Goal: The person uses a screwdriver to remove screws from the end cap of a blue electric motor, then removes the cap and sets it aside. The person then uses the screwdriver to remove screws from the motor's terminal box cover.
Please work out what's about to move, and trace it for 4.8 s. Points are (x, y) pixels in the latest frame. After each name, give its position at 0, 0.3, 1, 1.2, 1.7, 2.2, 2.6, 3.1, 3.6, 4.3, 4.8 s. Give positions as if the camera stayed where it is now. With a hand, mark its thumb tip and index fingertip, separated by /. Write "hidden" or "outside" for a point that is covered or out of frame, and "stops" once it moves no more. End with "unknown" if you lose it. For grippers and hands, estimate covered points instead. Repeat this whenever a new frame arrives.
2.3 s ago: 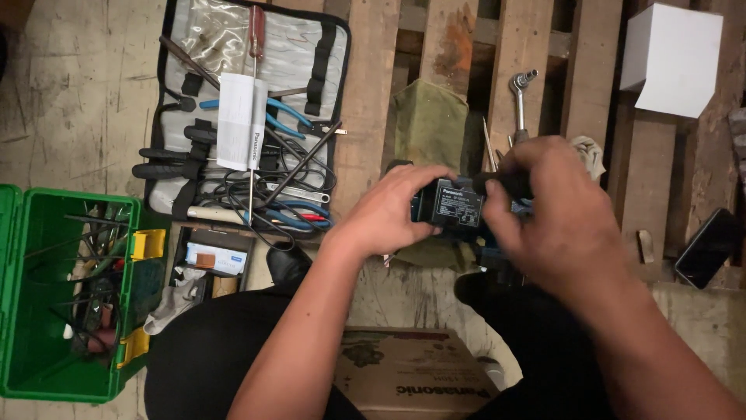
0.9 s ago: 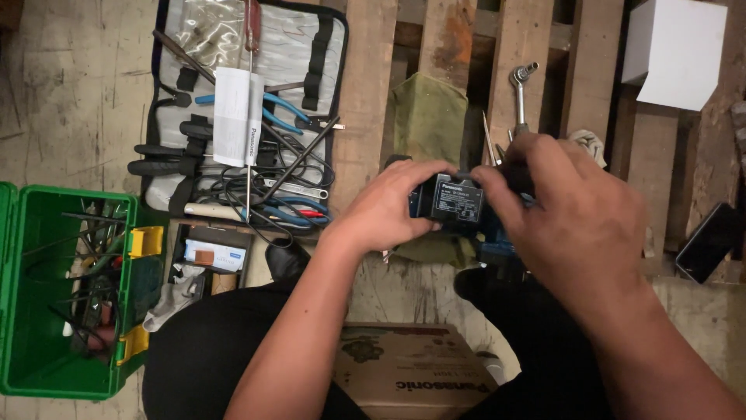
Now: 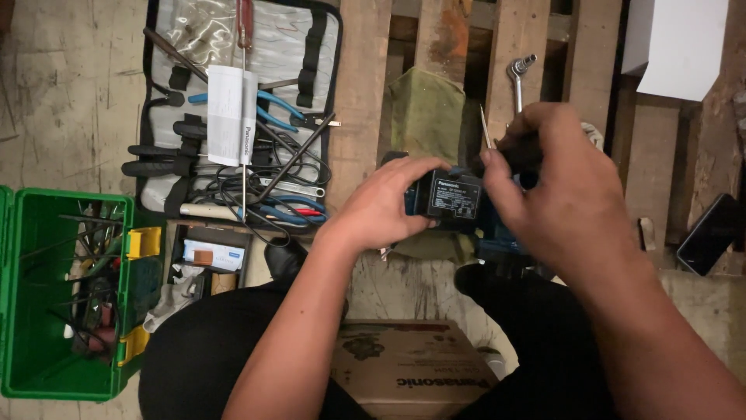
black-handled screwdriver: (513, 157) (507, 158) (506, 155) (507, 154) (509, 166) (497, 170) (498, 170) (498, 167) stops
right hand: (488, 163)/(515, 132) (482, 161)/(512, 132) (480, 160)/(516, 130) (479, 158)/(516, 130) (474, 163)/(517, 158) (495, 193)/(501, 146) (503, 190)/(510, 146) (501, 185)/(511, 145) (477, 179)/(507, 157) (480, 172)/(506, 135) (490, 180)/(500, 132)

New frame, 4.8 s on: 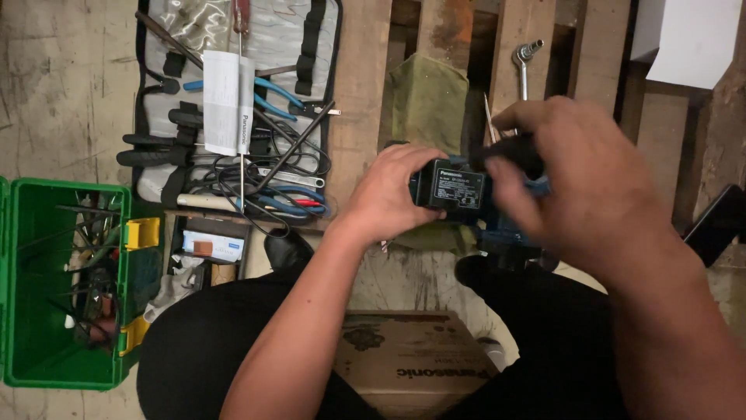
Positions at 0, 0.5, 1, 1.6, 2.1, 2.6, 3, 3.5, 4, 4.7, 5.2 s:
black-handled screwdriver: (508, 153) (507, 155) (520, 152) (503, 156) (489, 156) (534, 153) (555, 194) (586, 276) (650, 196) (581, 192) (541, 189)
black Panasonic terminal box cover: (456, 186) (455, 185) (455, 186) (454, 185) (453, 185) (460, 174) (449, 185) (454, 184) (456, 185) (491, 173) (468, 171)
left hand: (441, 217)/(445, 160) (441, 217)/(446, 160) (441, 217)/(447, 160) (440, 216)/(446, 160) (439, 215)/(446, 159) (442, 206)/(456, 141) (427, 206)/(449, 145) (409, 200)/(445, 140) (453, 224)/(452, 144) (438, 216)/(439, 109) (441, 215)/(444, 125)
right hand: (496, 169)/(508, 119) (499, 172)/(516, 122) (495, 153)/(514, 129) (498, 173)/(514, 111) (497, 135)/(510, 124) (545, 172)/(576, 112) (551, 231)/(629, 166) (677, 305)/(695, 317) (595, 219)/(615, 194) (520, 226)/(532, 121) (496, 215)/(498, 135)

